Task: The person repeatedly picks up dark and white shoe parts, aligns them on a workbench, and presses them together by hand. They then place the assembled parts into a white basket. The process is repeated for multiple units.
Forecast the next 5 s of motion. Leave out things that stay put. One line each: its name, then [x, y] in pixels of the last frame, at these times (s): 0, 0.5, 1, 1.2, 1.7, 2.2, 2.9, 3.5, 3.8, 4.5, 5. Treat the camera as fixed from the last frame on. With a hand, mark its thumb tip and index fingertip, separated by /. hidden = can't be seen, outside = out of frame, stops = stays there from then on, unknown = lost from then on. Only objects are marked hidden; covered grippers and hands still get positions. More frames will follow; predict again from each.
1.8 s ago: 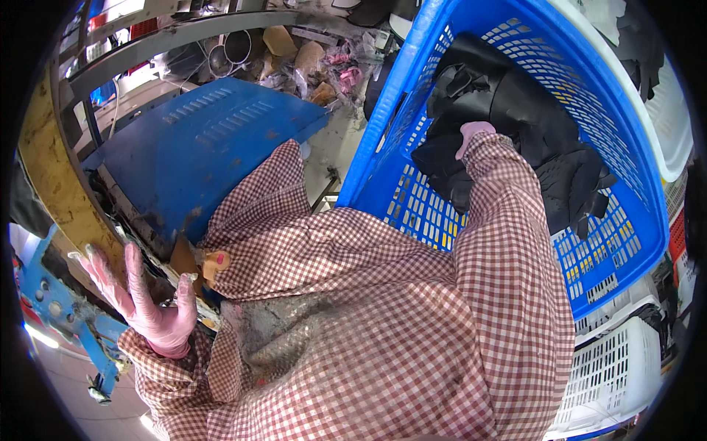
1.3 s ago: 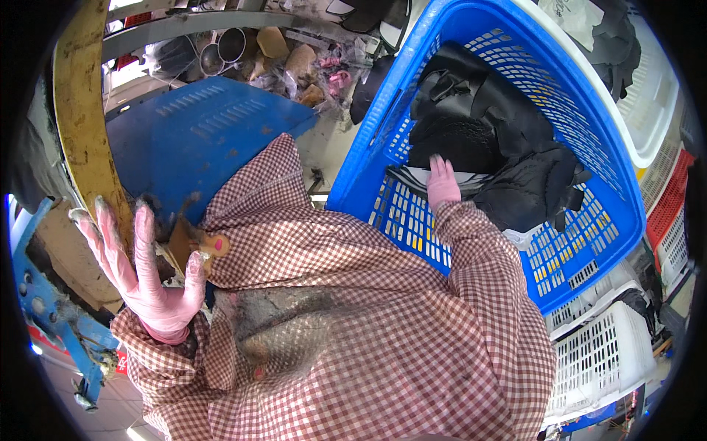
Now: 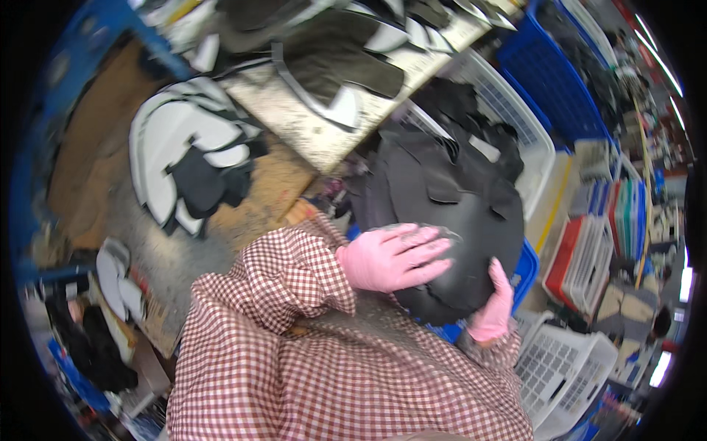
bunch of black and white shoe uppers: [447, 226] [138, 232] [181, 155] [177, 138] stops
black shoe upper with white backing: hidden hidden hidden hidden [420, 209] [420, 209] [417, 210] [380, 245] [190, 174] stops
left hand: [414, 267]/[438, 261] [145, 230]/[126, 193] [215, 188]/[197, 163] [196, 181]/[177, 150] [182, 181]/[169, 153] [327, 155]/[350, 104] [352, 166]/[364, 101] [315, 245]/[298, 219] [134, 190]/[117, 171] [155, 150]/[130, 120] [361, 170]/[363, 145]
right hand: [494, 260]/[478, 246] [221, 199]/[223, 165] [220, 191]/[203, 160] [200, 183]/[185, 150] [458, 250]/[453, 246] [390, 262]/[391, 262] [412, 222]/[404, 218] [341, 312]/[326, 305] [340, 283]/[330, 278] [395, 278]/[406, 270] [397, 280]/[398, 279]

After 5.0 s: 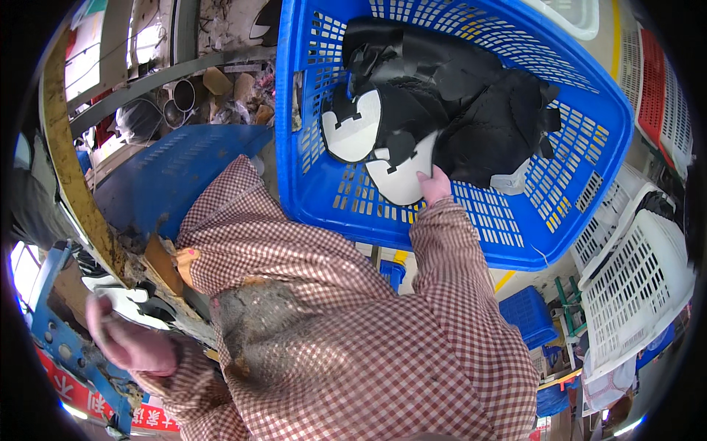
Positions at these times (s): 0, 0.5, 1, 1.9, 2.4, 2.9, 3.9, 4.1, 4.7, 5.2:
black shoe upper with white backing: [403, 171] [287, 257] [245, 297] [210, 273] [126, 365] [129, 317] [133, 261] [136, 263] hidden hidden
black shoe upper with white backing: [353, 126] [353, 126] [357, 130] [384, 142] [140, 393] [135, 327] [139, 270] [141, 279] [133, 305] [133, 305]
olive and grey shoe lining with tongue: [183, 334] [183, 334] [183, 334] [183, 334] [183, 334] [183, 334] [183, 334] [183, 334] [183, 324] [176, 358]
left hand: [118, 318]/[98, 299] [282, 288]/[298, 267] [203, 340]/[201, 323] [187, 322]/[180, 300] [208, 356]/[150, 339] [142, 332]/[124, 328] [174, 285]/[152, 278] [185, 299]/[175, 289] [185, 314]/[191, 316] [203, 358]/[194, 351]
right hand: [415, 172]/[421, 165] [349, 209]/[337, 205] [364, 123]/[387, 123] [419, 148]/[405, 140] [182, 371]/[163, 364] [122, 309]/[107, 284] [172, 260]/[139, 262] [178, 263]/[143, 266] [161, 327]/[154, 329] [165, 347]/[162, 338]

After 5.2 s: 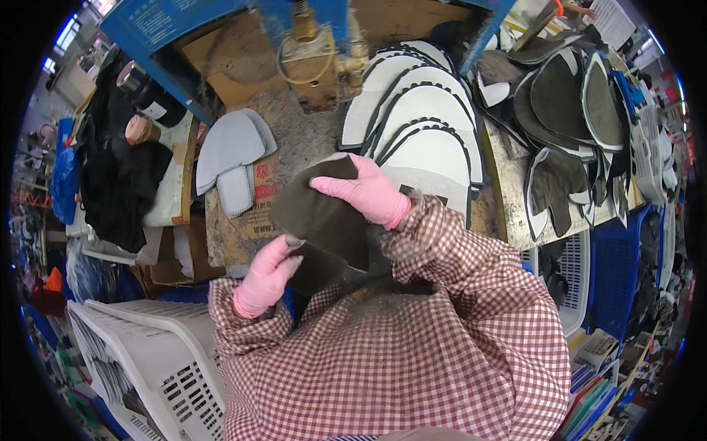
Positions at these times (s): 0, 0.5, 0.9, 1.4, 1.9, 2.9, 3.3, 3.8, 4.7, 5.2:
olive and grey shoe lining with tongue: [323, 218] [333, 306] [257, 215] [309, 131] [289, 104] [418, 222] [430, 182] [424, 183] [424, 183] [422, 189]
left hand: [304, 261]/[310, 242] [384, 332]/[387, 316] [289, 246]/[284, 233] [327, 198]/[332, 196] [303, 145]/[309, 141] [379, 252]/[380, 228] [395, 187]/[397, 169] [389, 195]/[384, 183] [389, 232]/[419, 205] [389, 225]/[417, 205]
right hand: [319, 182]/[315, 169] [271, 254]/[271, 260] [275, 191]/[283, 151] [348, 125]/[331, 127] [355, 87]/[334, 88] [443, 229]/[438, 195] [449, 194]/[452, 190] [444, 192]/[449, 191] [430, 231]/[433, 232] [416, 243]/[429, 239]

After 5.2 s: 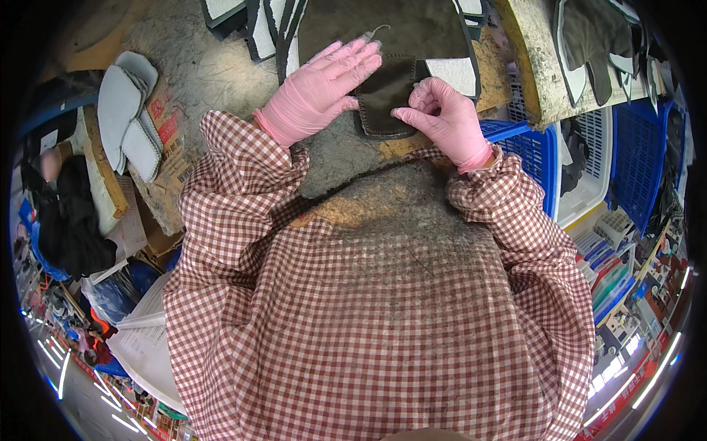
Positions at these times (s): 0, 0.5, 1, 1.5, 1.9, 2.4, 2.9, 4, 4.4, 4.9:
olive and grey shoe lining with tongue: [122, 110] [122, 110] [122, 110] [122, 110] [122, 110] [122, 110] [122, 110] [191, 84] [221, 200] [130, 191]
left hand: [349, 98]/[381, 58] [379, 151]/[397, 124] [382, 145]/[401, 123] [385, 145]/[402, 122] [368, 99]/[352, 46] [365, 93]/[355, 42] [343, 98]/[316, 52] [159, 151]/[156, 120] [263, 212]/[240, 183] [163, 211]/[155, 208]
right hand: [397, 114]/[416, 105] [416, 42]/[454, 1] [415, 12]/outside [397, 67]/[403, 17] [439, 39]/[468, 9] [458, 41]/[464, 30] [367, 92]/[349, 33] [163, 34]/[163, 26] [109, 169]/[149, 156] [129, 216]/[131, 159]

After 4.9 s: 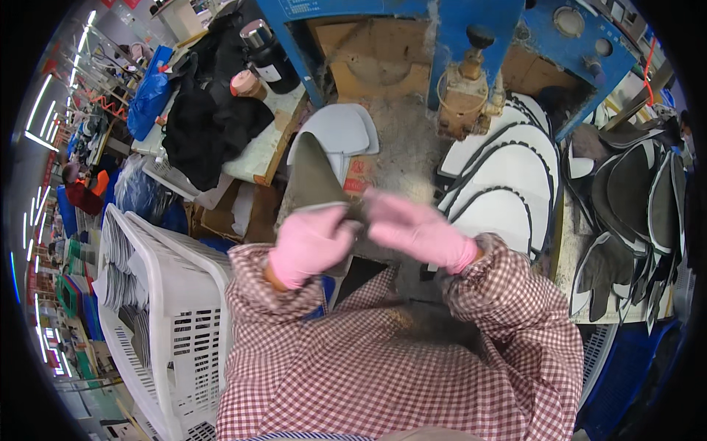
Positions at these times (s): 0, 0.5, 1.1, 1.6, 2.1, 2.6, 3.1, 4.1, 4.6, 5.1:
olive and grey shoe lining with tongue: [317, 187] [382, 222] [421, 141] [405, 100] [472, 129] [488, 266] [486, 243] [492, 237] stops
left hand: [360, 227]/[348, 219] [407, 278]/[394, 257] [399, 171]/[426, 174] [398, 148]/[403, 144] [407, 150]/[412, 141] [453, 275]/[466, 251] [458, 245]/[455, 210] [455, 282]/[481, 252] [461, 267]/[481, 246] [454, 308]/[471, 301]
right hand: [374, 215]/[370, 188] [402, 211]/[403, 218] [434, 152]/[434, 143] [436, 117]/[429, 105] [497, 123]/[477, 120] [510, 289]/[510, 269] [505, 248]/[507, 246] [478, 295]/[489, 297] [473, 294]/[486, 292] [501, 252]/[517, 240]

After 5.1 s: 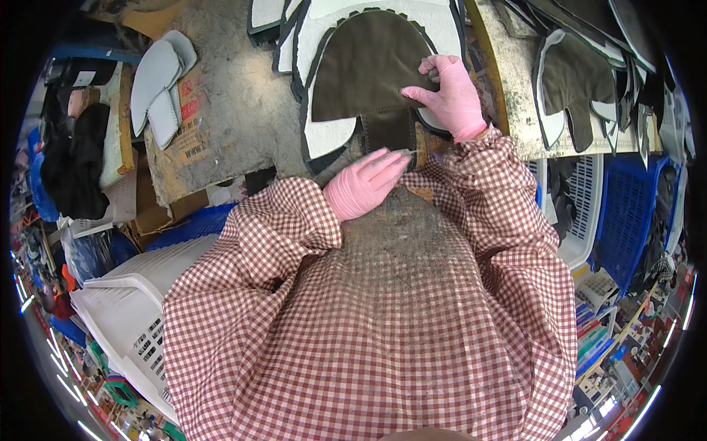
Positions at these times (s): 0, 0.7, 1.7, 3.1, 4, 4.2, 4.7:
black shoe upper with white backing: [372, 79] [377, 83] outside stops
olive and grey shoe lining with tongue: [376, 75] [377, 78] outside stops
olive and grey shoe lining with tongue: [156, 83] [156, 83] [157, 85] [131, 228] [213, 37] [208, 22] [225, 0]
left hand: [384, 181]/[400, 164] [388, 183]/[401, 166] [190, 99]/[169, 98] [157, 237]/[169, 222] [222, 97]/[234, 91] [234, 97]/[237, 83] [202, 42]/[216, 30]
right hand: [408, 88]/[425, 65] [412, 79]/[421, 63] [308, 107]/[302, 99] [210, 119]/[215, 106] [248, 9]/[242, 22] outside outside

